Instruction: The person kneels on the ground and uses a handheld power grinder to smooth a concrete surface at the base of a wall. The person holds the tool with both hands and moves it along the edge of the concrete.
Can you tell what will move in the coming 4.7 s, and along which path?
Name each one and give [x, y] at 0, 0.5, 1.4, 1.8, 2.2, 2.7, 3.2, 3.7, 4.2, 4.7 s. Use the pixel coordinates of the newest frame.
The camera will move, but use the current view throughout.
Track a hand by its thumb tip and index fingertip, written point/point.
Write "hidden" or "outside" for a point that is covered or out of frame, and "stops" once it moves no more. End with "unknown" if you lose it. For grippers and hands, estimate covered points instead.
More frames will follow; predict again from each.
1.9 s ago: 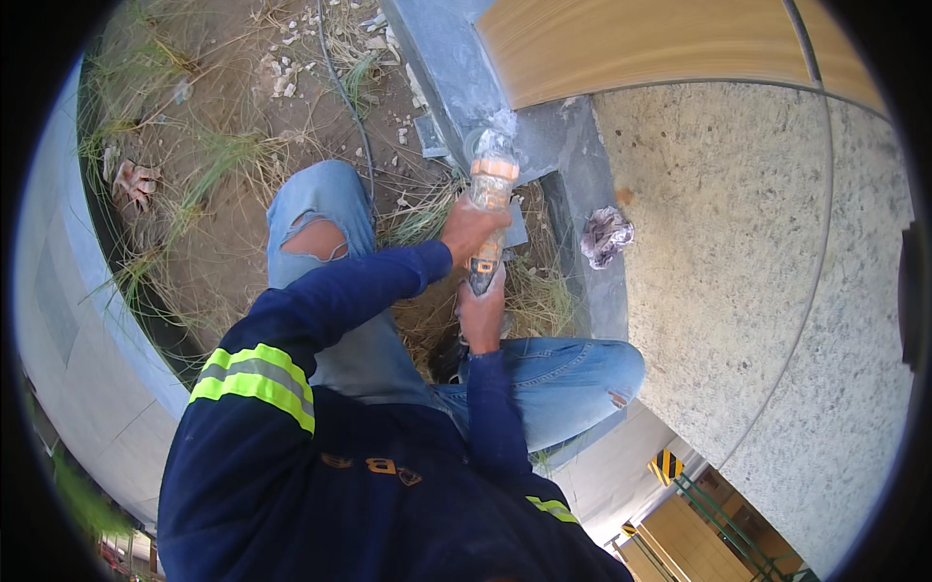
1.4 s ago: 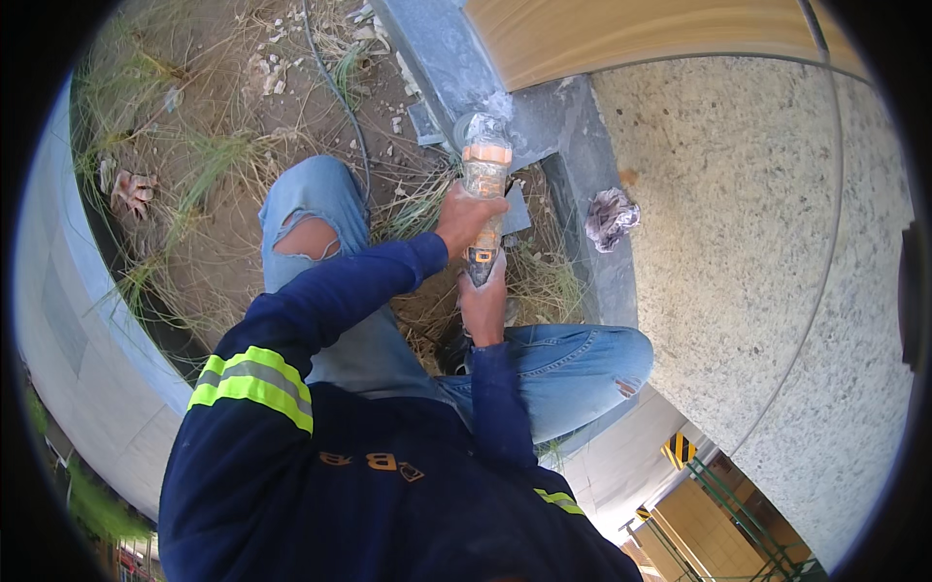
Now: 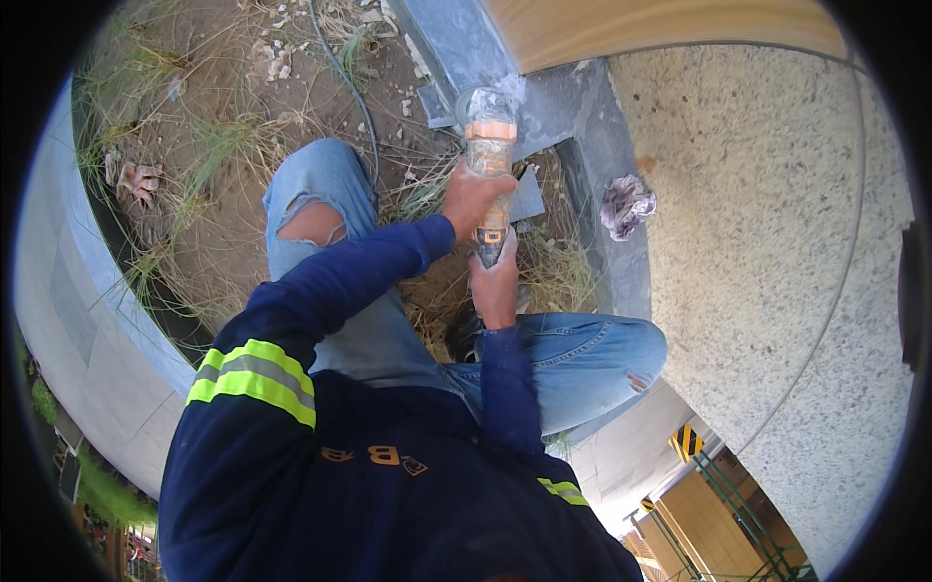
orange angle grinder: [489, 172] [495, 183] [507, 177] [507, 171] [504, 168] [503, 168] [503, 152] [497, 135] stops
left hand: [511, 183]/[496, 170] [517, 192]/[503, 176] [526, 185]/[512, 171] [525, 184]/[516, 176] [524, 180]/[513, 168] [524, 177]/[514, 170] [525, 164]/[519, 153] [521, 148]/[515, 141] [514, 144]/[507, 138] [517, 138]/[509, 134]
right hand: [473, 254]/[511, 225] [475, 262]/[512, 234] [480, 251]/[513, 228] [478, 248]/[514, 227] [481, 246]/[511, 224] [480, 246]/[518, 222] [478, 231]/[515, 212] [474, 219]/[513, 197] [472, 216]/[503, 195] [472, 213]/[511, 191]

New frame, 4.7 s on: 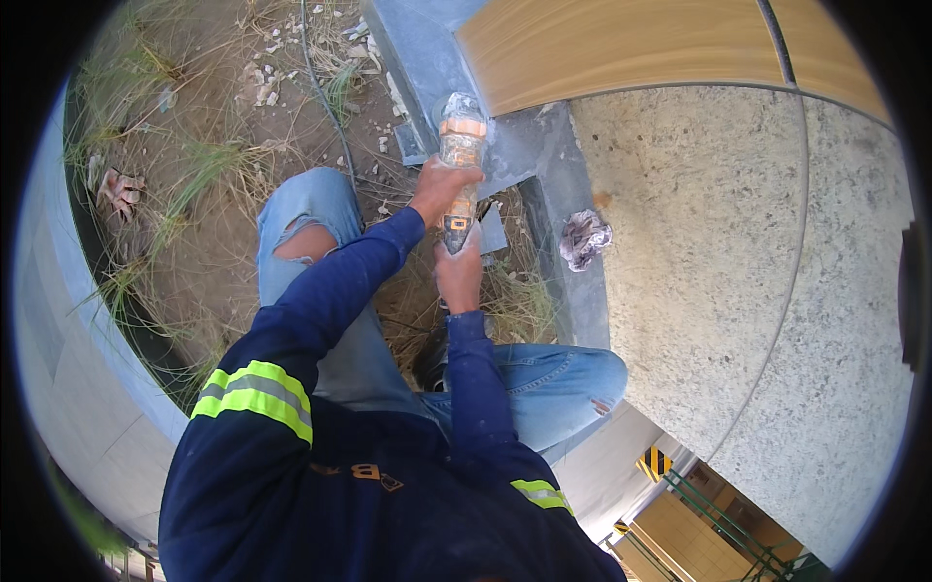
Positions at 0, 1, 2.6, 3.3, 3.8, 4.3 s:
orange angle grinder: [460, 166] [464, 170] [465, 204] [457, 172] [449, 160] [455, 161]
left hand: [481, 174]/[473, 170] [484, 181]/[476, 175] [484, 208]/[475, 200] [475, 181]/[465, 176] [473, 172]/[465, 168] [477, 173]/[468, 168]
right hand: [438, 246]/[474, 224] [437, 242]/[464, 222] [436, 274]/[466, 253] [436, 250]/[466, 226] [435, 241]/[465, 218] [435, 238]/[466, 217]

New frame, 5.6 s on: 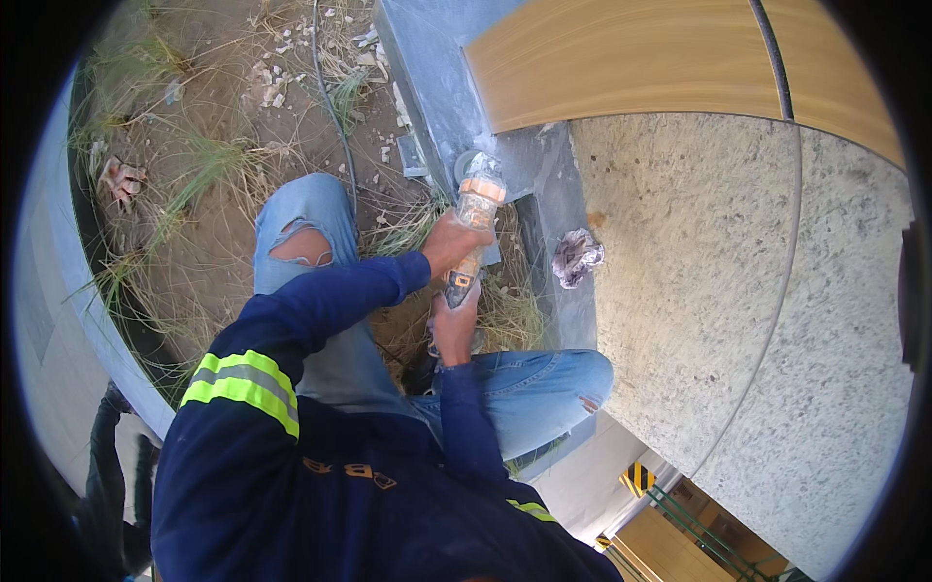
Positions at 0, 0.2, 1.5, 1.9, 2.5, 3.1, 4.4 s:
right hand: [437, 292]/[470, 276] [438, 289]/[471, 271] [441, 301]/[473, 277] [443, 304]/[477, 281] [447, 301]/[482, 278] [447, 302]/[483, 280] [449, 284]/[486, 261]

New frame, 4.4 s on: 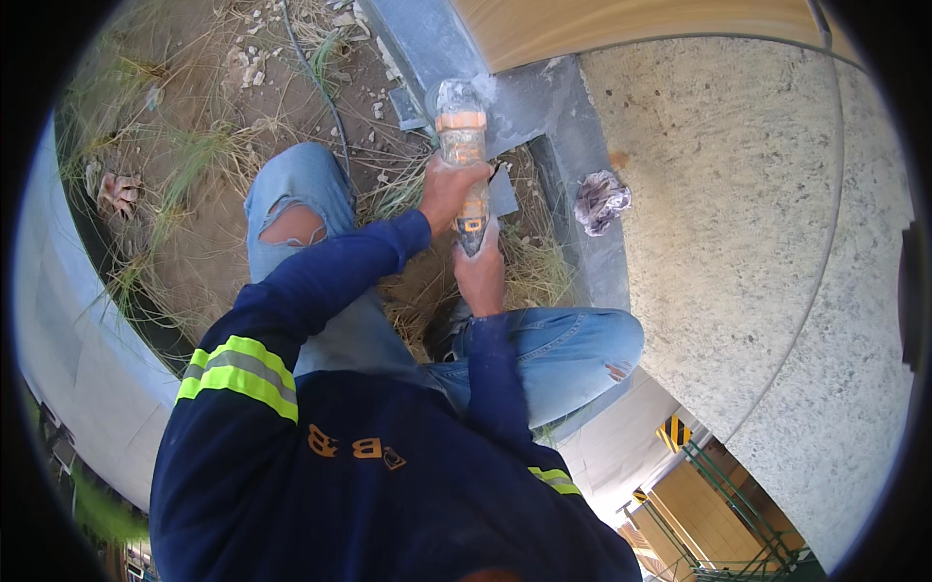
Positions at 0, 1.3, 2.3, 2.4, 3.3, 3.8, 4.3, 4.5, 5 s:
orange angle grinder: [466, 163] [481, 179] [470, 156] [475, 159] [464, 138] [467, 148] [469, 173] [487, 156] [491, 167]
left hand: [491, 169]/[481, 155] [500, 182]/[490, 170] [493, 165]/[484, 155] [496, 169]/[486, 158] [487, 145]/[479, 137] [491, 156]/[482, 150] [496, 181]/[484, 171] [512, 170]/[499, 160] [512, 174]/[501, 163]
right hand: [458, 239]/[496, 211] [461, 251]/[499, 224] [458, 238]/[498, 209] [459, 239]/[498, 212] [454, 220]/[491, 192] [451, 228]/[487, 205] [458, 252]/[495, 226] [470, 238]/[499, 216] [466, 242]/[503, 220]

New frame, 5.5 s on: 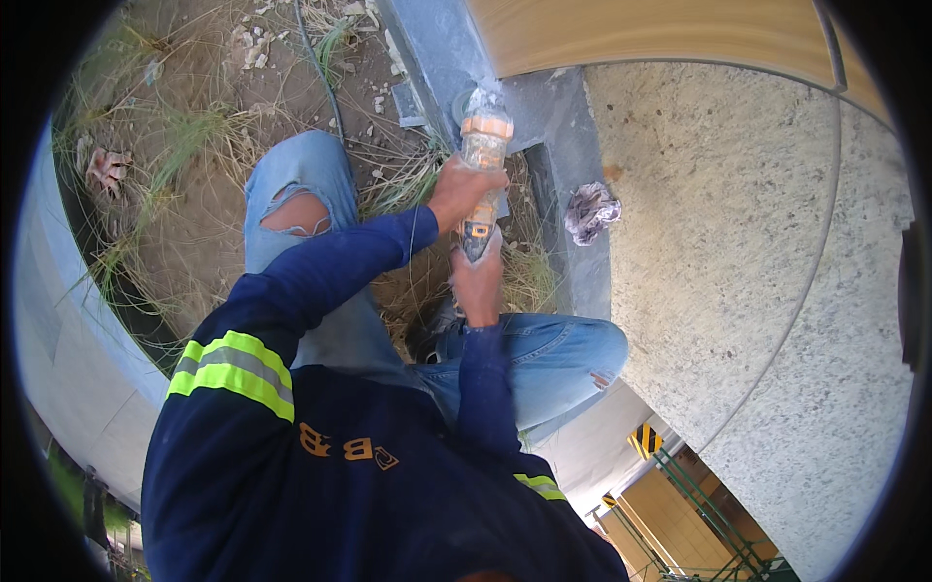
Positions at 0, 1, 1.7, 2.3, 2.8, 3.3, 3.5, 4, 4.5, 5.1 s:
orange angle grinder: [481, 170] [479, 166] [479, 170] [482, 179] [475, 179] [477, 159] [481, 173] [475, 192] [468, 190] [475, 197]
left hand: [505, 176]/[495, 169] [500, 178]/[488, 164] [503, 181]/[495, 169] [504, 185]/[495, 175] [496, 183]/[487, 173] [499, 170]/[492, 161] [502, 179]/[493, 167] [497, 198]/[491, 185] [491, 196]/[482, 182] [495, 197]/[488, 188]
right hand: [458, 246]/[492, 227] [455, 242]/[486, 220] [462, 247]/[498, 223] [460, 256]/[498, 230] [455, 253]/[492, 228] [454, 238]/[492, 216] [457, 243]/[493, 222] [452, 264]/[491, 241] stops

